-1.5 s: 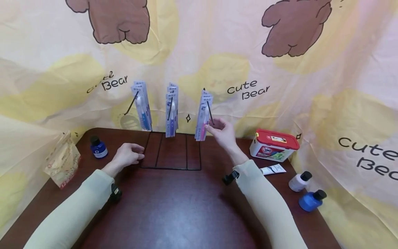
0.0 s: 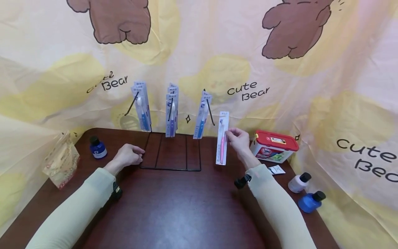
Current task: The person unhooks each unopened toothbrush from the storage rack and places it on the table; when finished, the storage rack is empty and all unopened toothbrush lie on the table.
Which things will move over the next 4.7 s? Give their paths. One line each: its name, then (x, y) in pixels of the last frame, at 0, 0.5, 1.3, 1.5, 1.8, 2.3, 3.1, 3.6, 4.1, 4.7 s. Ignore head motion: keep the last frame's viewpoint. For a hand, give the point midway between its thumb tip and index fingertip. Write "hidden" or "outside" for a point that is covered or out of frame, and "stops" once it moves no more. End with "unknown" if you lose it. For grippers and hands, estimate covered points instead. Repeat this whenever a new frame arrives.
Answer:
packaged pink toothbrush: (222, 138) (214, 156) stops
packaged blue toothbrush: (201, 118) (201, 118) (201, 118) (201, 118) (201, 118) (198, 117) (207, 118) (218, 122) (227, 155) (224, 160)
right hand: (229, 131) (219, 148) (217, 145) (217, 129) (214, 114) (207, 112) (212, 115) (224, 114) (231, 144) (229, 152)

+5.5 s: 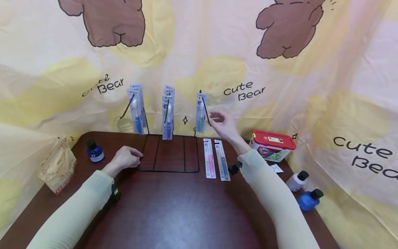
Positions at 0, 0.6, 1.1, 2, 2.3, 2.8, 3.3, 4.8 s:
packaged green toothbrush: (201, 113) (199, 116) (220, 121) (235, 159) stops
packaged dark purple toothbrush: (167, 118) (167, 118) (167, 118) (167, 118) (167, 118) (167, 118) (167, 118) (194, 197)
right hand: (212, 117) (206, 112) (226, 113) (240, 151) (242, 152) (217, 140) (182, 119) (202, 179)

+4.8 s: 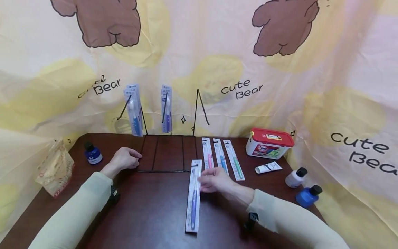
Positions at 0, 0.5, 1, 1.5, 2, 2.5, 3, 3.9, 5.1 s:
packaged dark purple toothbrush: (194, 196) (195, 208) stops
packaged dark purple toothbrush: (166, 111) (166, 111) (166, 111) (165, 111) (165, 113) (174, 154) (175, 206) (172, 211) (172, 211)
right hand: (201, 179) (202, 193) (185, 130) (173, 106) (170, 106) (182, 141) (181, 186) (186, 180) (177, 100)

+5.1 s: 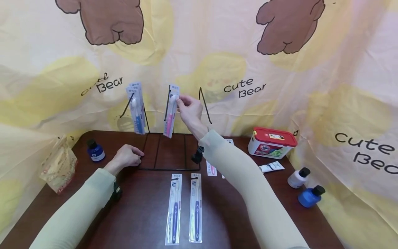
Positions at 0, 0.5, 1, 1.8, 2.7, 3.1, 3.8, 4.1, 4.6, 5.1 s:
packaged pink toothbrush: (171, 111) (165, 170) (155, 205) stops
packaged teal toothbrush: (136, 111) (136, 111) (136, 111) (136, 111) (136, 111) (136, 111) (137, 112) (137, 113) (143, 121) (142, 183)
left hand: (145, 160) (144, 159) (145, 159) (145, 159) (144, 159) (144, 155) (139, 115) (138, 115) (144, 122) (145, 177)
right hand: (179, 98) (176, 149) (165, 180) (179, 171) (201, 158) stops

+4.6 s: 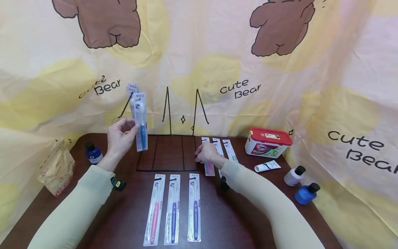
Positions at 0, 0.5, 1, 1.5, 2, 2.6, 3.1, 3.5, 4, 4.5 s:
packaged teal toothbrush: (141, 122) (140, 184) (137, 209) stops
packaged violet toothbrush: hidden (135, 110) (135, 110) (135, 110) (135, 111) (147, 115) (142, 166) (123, 204) (123, 208) (123, 208)
left hand: (141, 123) (143, 178) (141, 202) (137, 144) (138, 111) (147, 117) (147, 160) (129, 197) (126, 202) (129, 159)

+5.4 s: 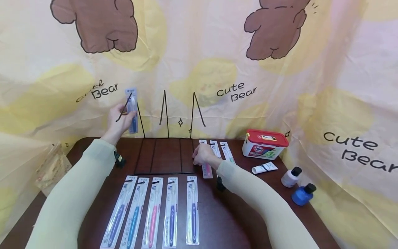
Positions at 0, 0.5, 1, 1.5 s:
packaged blue toothbrush: (132, 111) (142, 114) (126, 152) (101, 207)
left hand: (136, 109) (145, 107) (131, 141) (112, 188)

